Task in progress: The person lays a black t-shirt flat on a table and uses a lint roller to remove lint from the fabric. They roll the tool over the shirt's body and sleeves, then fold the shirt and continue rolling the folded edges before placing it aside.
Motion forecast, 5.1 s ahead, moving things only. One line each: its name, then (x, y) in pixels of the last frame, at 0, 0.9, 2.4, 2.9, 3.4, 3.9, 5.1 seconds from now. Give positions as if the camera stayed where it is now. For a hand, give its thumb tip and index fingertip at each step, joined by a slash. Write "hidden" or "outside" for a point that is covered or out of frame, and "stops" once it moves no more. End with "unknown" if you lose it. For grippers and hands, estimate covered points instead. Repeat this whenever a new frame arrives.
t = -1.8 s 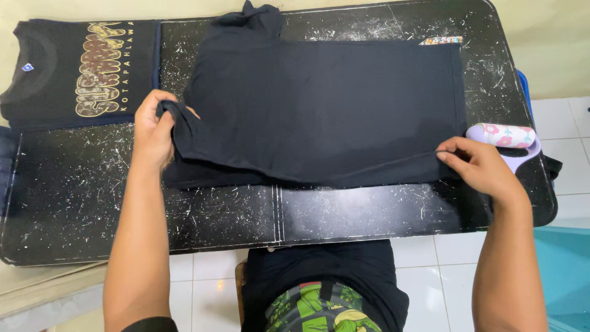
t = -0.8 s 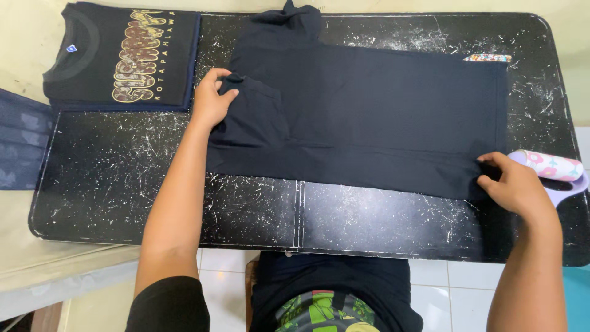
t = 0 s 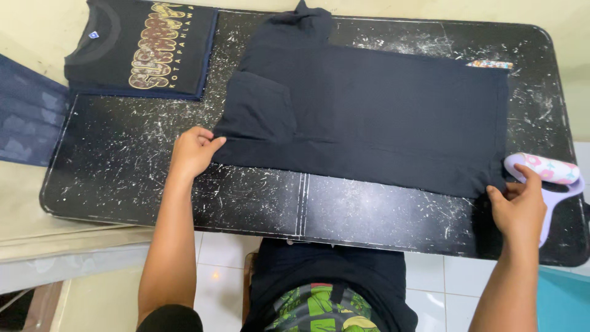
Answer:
left hand: (221, 141)/(208, 137) (210, 155)/(199, 155) (248, 82)/(242, 71) (254, 73)/(249, 57) (245, 85)/(239, 65) (247, 93)/(237, 74) (342, 142)/(336, 136)
right hand: (489, 190)/(518, 172) (496, 191)/(515, 181) (285, 105)/(294, 99) (296, 96)/(298, 87) (288, 97)/(290, 86) (299, 100)/(307, 75) (491, 164)/(498, 161)

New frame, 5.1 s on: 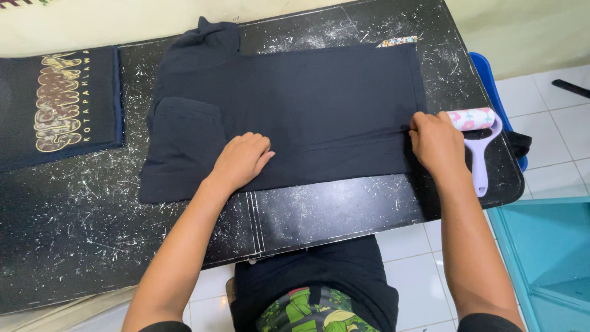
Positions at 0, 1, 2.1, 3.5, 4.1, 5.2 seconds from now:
purple lint roller: (476, 135) (476, 135) (329, 159) (396, 148) (411, 147) (401, 147)
left hand: (273, 155)/(265, 151) (277, 151)/(266, 147) (305, 176)/(302, 152) (356, 177)/(353, 147) (356, 177)/(353, 147) (340, 168)/(339, 137)
right hand: (412, 133)/(417, 129) (347, 167)/(343, 143) (338, 146)/(354, 154) (411, 132)/(420, 142) (427, 130)/(437, 142) (411, 131)/(428, 143)

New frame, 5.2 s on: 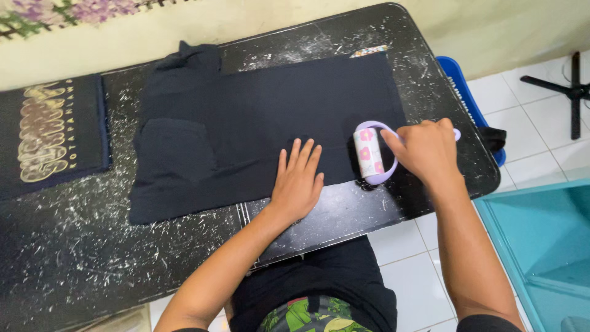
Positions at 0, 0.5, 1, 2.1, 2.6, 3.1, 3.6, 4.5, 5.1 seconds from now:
black t-shirt: (267, 131) (267, 131) (267, 131) (255, 149) (249, 150) (249, 150) (252, 150) (246, 148) (256, 140)
purple lint roller: (380, 151) (315, 167) (275, 179) (176, 206) (147, 219) (126, 228) (111, 233) (164, 214) (214, 191)
left hand: (320, 176)/(316, 147) (196, 193)/(177, 172) (177, 187)/(153, 170) (128, 228)/(117, 223) (124, 230)/(113, 223) (122, 232)/(116, 224) (118, 227)/(118, 221) (127, 227)/(117, 233) (199, 190)/(184, 173)
right hand: (383, 134)/(401, 145) (316, 148)/(337, 155) (275, 162)/(301, 170) (205, 203)/(187, 196) (175, 213)/(158, 207) (161, 220)/(137, 217) (142, 228)/(124, 223) (187, 210)/(175, 206) (230, 188)/(230, 184)

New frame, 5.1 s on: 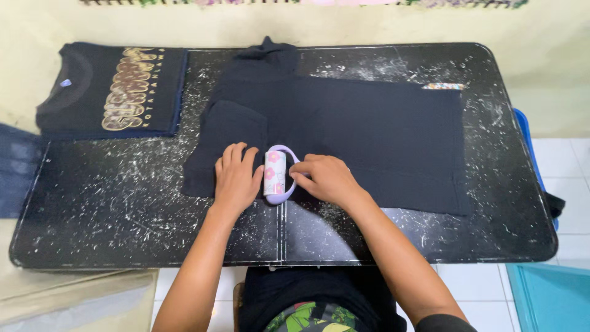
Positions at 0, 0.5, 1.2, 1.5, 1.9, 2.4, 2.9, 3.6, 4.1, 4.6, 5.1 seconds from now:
purple lint roller: (283, 174) (386, 183) (449, 188) (385, 185) (484, 195) (482, 190) (402, 141) (393, 139) stops
left hand: (263, 169)/(255, 149) (304, 168)/(295, 144) (324, 175)/(322, 149) (345, 179)/(345, 153) (344, 180)/(343, 153) (345, 180)/(344, 153) (321, 166)/(319, 139) (224, 118)/(217, 104) (228, 115)/(223, 105) (215, 119)/(214, 107) (205, 145)/(205, 138)
right hand: (297, 176)/(297, 173) (398, 184)/(394, 169) (460, 172)/(458, 162) (392, 170)/(389, 159) (498, 180)/(495, 169) (498, 178)/(495, 166) (411, 129)/(415, 119) (280, 121)/(281, 115) (265, 127)/(269, 120) (264, 126)/(265, 120) (262, 143)/(257, 140)

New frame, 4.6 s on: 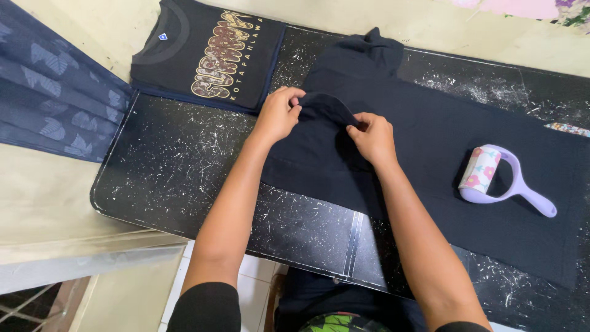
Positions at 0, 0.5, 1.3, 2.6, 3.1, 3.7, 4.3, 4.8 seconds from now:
purple lint roller: (498, 177) (498, 177) (498, 177) (498, 177) (494, 179) (318, 158) (313, 149) (328, 145)
left hand: (299, 108)/(302, 94) (285, 135)/(288, 128) (281, 164)/(286, 152) (292, 129)/(292, 124) (335, 189)/(334, 165) (281, 178)/(271, 161) (278, 176)/(267, 164) (276, 178)/(275, 152)
right hand: (350, 127)/(352, 119) (347, 147)/(343, 143) (329, 179)/(329, 171) (343, 171)/(342, 147) (517, 202)/(524, 184) (336, 170)/(323, 155) (328, 155)/(318, 143) (347, 152)/(335, 140)

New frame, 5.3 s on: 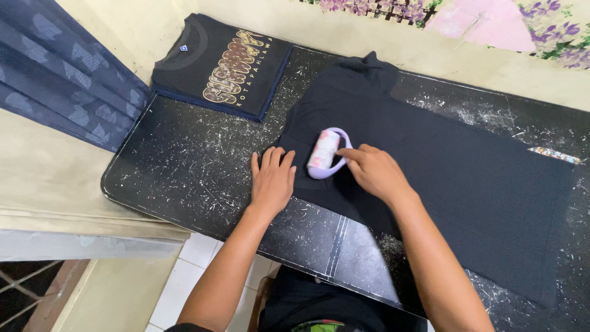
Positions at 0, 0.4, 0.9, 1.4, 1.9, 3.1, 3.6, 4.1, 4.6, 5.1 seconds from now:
purple lint roller: (333, 155) (333, 150) (355, 158) (361, 166) (372, 171) (331, 161) (332, 163) (292, 155) (292, 149) (354, 165)
left hand: (294, 169)/(291, 152) (302, 173)/(291, 150) (303, 180)/(295, 158) (291, 181)/(295, 170) (291, 179)/(288, 174) (286, 173)/(286, 168) (271, 171)/(268, 163) (267, 170)/(265, 164) (270, 170)/(267, 167) (276, 172)/(274, 161)
right hand: (350, 159)/(341, 151) (348, 156)/(342, 147) (370, 163)/(365, 157) (375, 168)/(370, 162) (384, 175)/(382, 171) (341, 163)/(339, 159) (347, 166)/(343, 160) (304, 155)/(304, 152) (302, 149)/(304, 148) (367, 167)/(363, 163)

